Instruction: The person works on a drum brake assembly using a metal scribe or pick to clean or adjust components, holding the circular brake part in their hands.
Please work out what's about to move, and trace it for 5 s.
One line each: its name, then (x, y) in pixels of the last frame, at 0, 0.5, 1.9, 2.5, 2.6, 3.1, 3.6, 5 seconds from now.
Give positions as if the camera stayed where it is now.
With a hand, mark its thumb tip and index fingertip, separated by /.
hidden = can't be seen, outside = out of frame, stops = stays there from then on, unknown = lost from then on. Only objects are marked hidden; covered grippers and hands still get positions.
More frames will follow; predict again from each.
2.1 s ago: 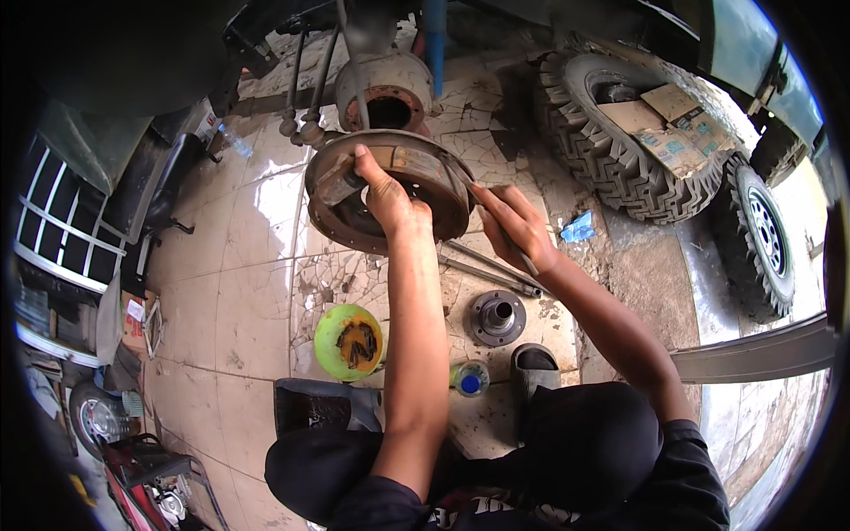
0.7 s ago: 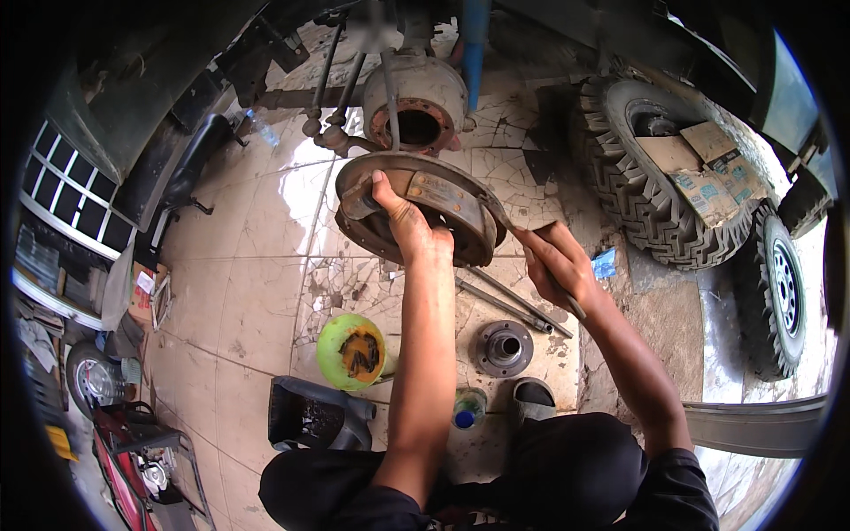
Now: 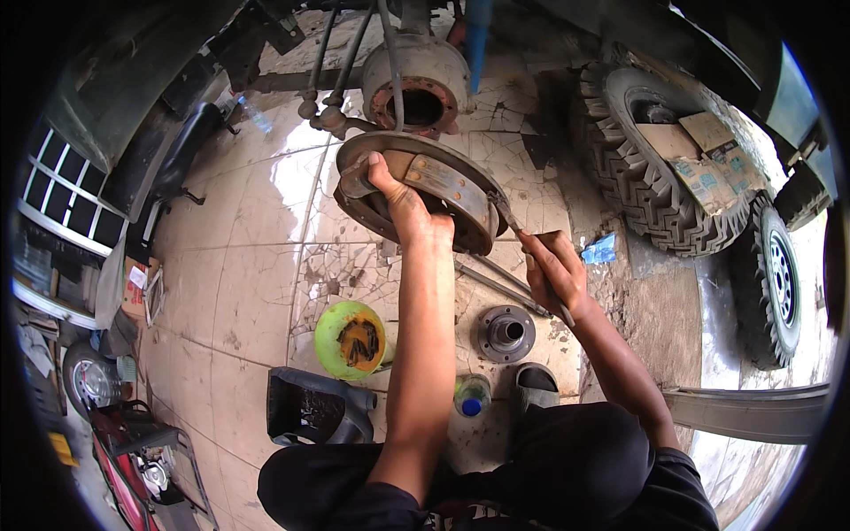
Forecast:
rusty drum brake assembly: (420, 192) (426, 195) (430, 188) (414, 195) (421, 196) (422, 195) (418, 191) (410, 178)
slim metal cleaning tool: (531, 255) (532, 253) (512, 105) (495, 142) (514, 135) (517, 154) (505, 135) (476, 124)
left hand: (363, 154)/(401, 140) (355, 156)/(398, 140) (399, 157)/(427, 143) (387, 180)/(428, 149) (381, 189)/(433, 151) (404, 170)/(436, 151) (337, 214)/(396, 155) (372, 165)/(390, 153)
right hand: (532, 254)/(526, 231) (523, 239)/(516, 215) (472, 99)/(483, 97) (450, 133)/(477, 154) (479, 111)/(495, 148) (485, 150)/(490, 153) (466, 145)/(481, 149) (454, 168)/(459, 124)

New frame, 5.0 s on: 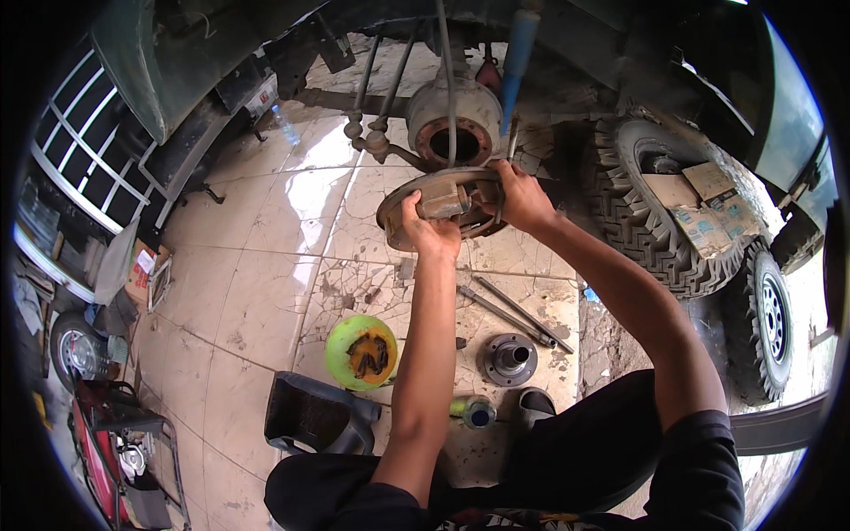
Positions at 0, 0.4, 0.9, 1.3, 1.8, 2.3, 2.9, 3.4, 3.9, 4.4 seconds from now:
rusty drum brake assembly: (445, 207) (450, 207) (451, 205) (441, 218) (406, 204) (418, 213) (386, 214) (414, 198) (404, 203) (401, 200)
slim metal cleaning tool: (509, 166) (515, 157) (519, 160) (510, 176) (508, 158) (521, 160) (484, 147) (400, 276) (412, 274) (414, 286)
left hand: (414, 190)/(429, 182) (419, 264)/(422, 263) (419, 243)/(405, 225) (388, 260)/(383, 240) (322, 191)/(333, 198) (342, 185)/(347, 244) (319, 201)/(322, 250) (346, 201)/(355, 245) (317, 197)/(329, 250) (313, 192)/(326, 248)
right hand: (485, 203)/(494, 164) (497, 201)/(499, 162) (491, 200)/(498, 160) (481, 200)/(493, 162) (468, 173)/(477, 154) (491, 185)/(497, 148) (479, 125)/(456, 138) (376, 248)/(382, 224) (380, 245)/(377, 221) (385, 252)/(368, 225)

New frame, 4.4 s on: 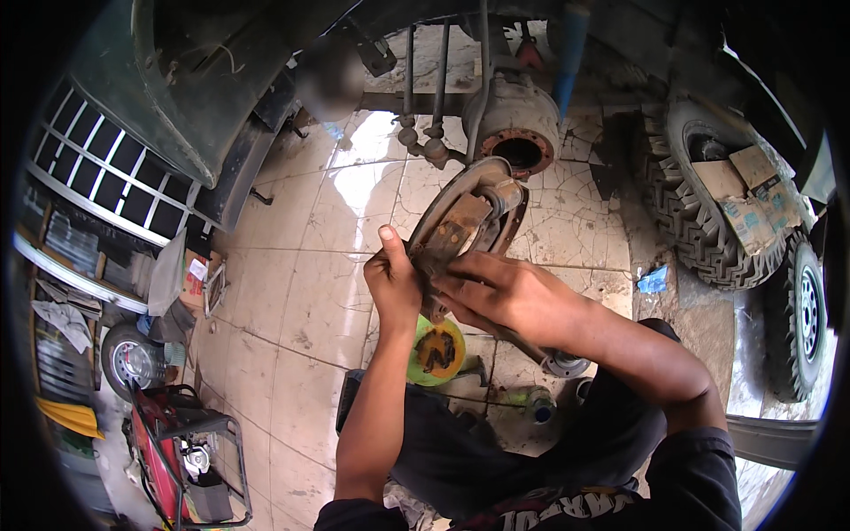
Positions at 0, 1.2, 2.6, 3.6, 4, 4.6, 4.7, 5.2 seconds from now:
rusty drum brake assembly: (467, 226) (456, 238) (456, 239) (466, 262) (462, 235) (441, 223) (437, 225) (432, 219)
slim metal cleaning tool: (491, 323) (550, 206) (564, 173) (566, 183) (567, 165) (570, 174) (567, 177) (583, 199)
left hand: (380, 227)/(396, 274) (367, 227)/(386, 276) (366, 226)/(383, 276) (334, 269)/(386, 283) (340, 262)/(390, 247) (396, 281)/(364, 254) (389, 280)/(361, 256) (410, 267)/(378, 253)
right hand: (462, 289)/(446, 268) (508, 189)/(508, 186) (534, 160)/(531, 159) (533, 170)/(534, 175) (526, 149)/(527, 155) (542, 140)/(528, 154) (542, 146)/(528, 160) (580, 160)/(532, 152)

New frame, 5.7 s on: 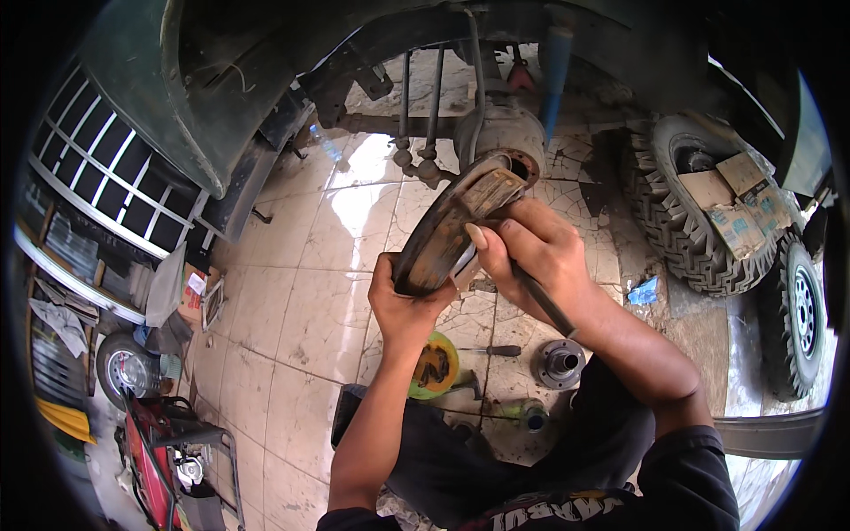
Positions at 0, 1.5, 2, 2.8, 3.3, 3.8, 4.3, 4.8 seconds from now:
rusty drum brake assembly: (456, 223) (445, 223) (440, 229) (451, 230) (452, 231) (449, 224) (448, 221) (437, 226)
slim metal cleaning tool: (529, 283) (516, 284) (514, 233) (566, 175) (561, 192) (496, 309) (497, 315) (518, 277)
left hand: (447, 276)/(417, 263) (440, 275)/(409, 261) (436, 275)/(407, 260) (439, 276)/(407, 262) (443, 279)/(413, 264) (433, 281)/(404, 264) (435, 279)/(404, 263) (433, 276)/(401, 256)
right hand: (474, 229)/(499, 235) (460, 250)/(476, 239) (483, 198)/(495, 195) (525, 153)/(522, 162) (527, 156)/(510, 172) (449, 272)/(464, 257) (443, 281)/(464, 267) (458, 257)/(472, 245)

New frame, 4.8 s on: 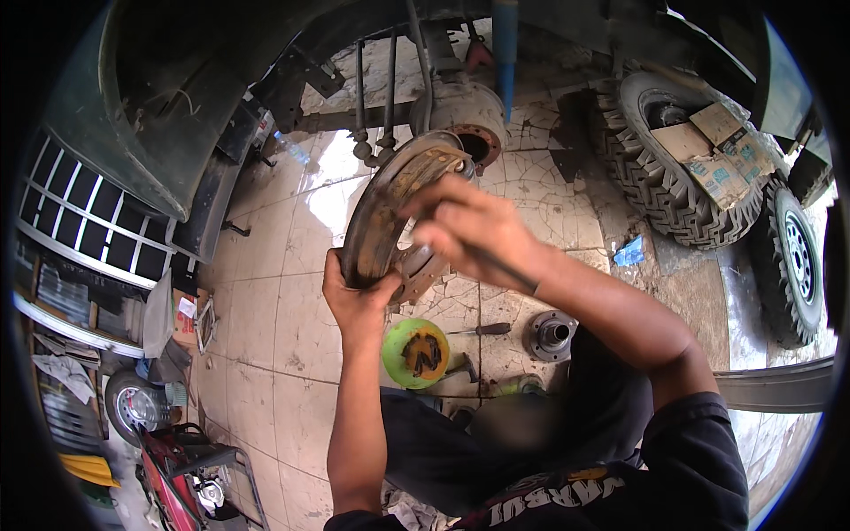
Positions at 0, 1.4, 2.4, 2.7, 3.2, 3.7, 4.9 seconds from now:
rusty drum brake assembly: (398, 212) (403, 216) (405, 214) (409, 206) (409, 202) (408, 207) (418, 214)
slim metal cleaning tool: (481, 255) (483, 241) (491, 229) (457, 305) (463, 293) (463, 286) (523, 170)
left hand: (401, 264)/(366, 248) (406, 264)/(371, 250) (402, 266)/(370, 249) (404, 266)/(371, 250) (404, 264)/(372, 246) (407, 268)/(375, 249) (358, 264)/(351, 240)
right hand: (413, 242)/(428, 228) (419, 224)/(436, 217) (429, 201)/(441, 195) (399, 272)/(421, 259) (402, 253)/(423, 240) (393, 256)/(424, 244) (501, 167)/(486, 184)

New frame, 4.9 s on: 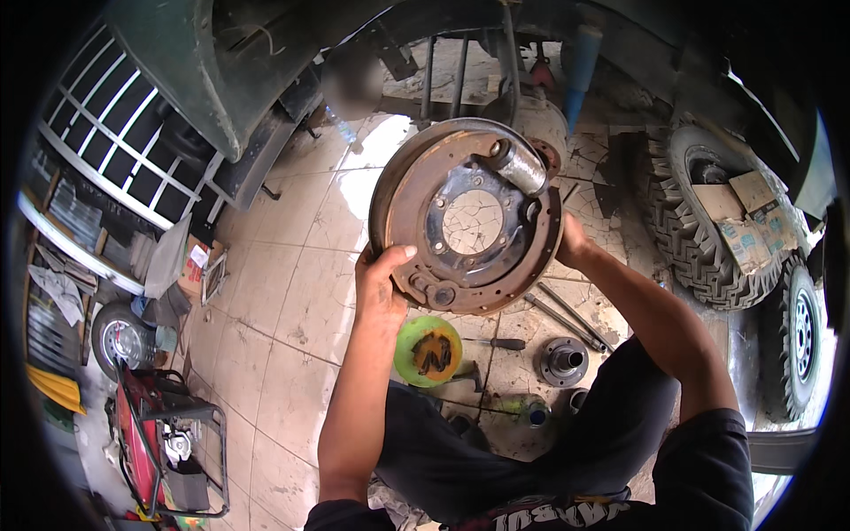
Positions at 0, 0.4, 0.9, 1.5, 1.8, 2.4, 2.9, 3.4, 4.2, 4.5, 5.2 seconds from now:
rusty drum brake assembly: (466, 216) (486, 225) (497, 220) (473, 228) (474, 230) (461, 229) (460, 223) (456, 225) (464, 224) stops
slim metal cleaning tool: (568, 196) (596, 187) (603, 176) (584, 170) (572, 175) (629, 208) (519, 302) (535, 283) (515, 294) (508, 295) (520, 295)
left hand: (405, 250)/(399, 226) (368, 247)/(415, 235) (359, 255)/(429, 236) (382, 236)/(401, 231) (417, 259)/(415, 244) (412, 279)/(406, 256) (415, 272)/(408, 241) (418, 273)/(409, 241) (426, 271)/(416, 247) (430, 273)/(421, 244) (432, 272)/(422, 247)
right hand: (550, 189)/(530, 202) (571, 187)/(550, 185) (585, 183)/(560, 182) (554, 162)/(539, 175) (552, 173)/(541, 190) (596, 171)/(575, 172) (516, 298)/(499, 276) (522, 287)/(507, 270) (504, 289)/(485, 268) stops

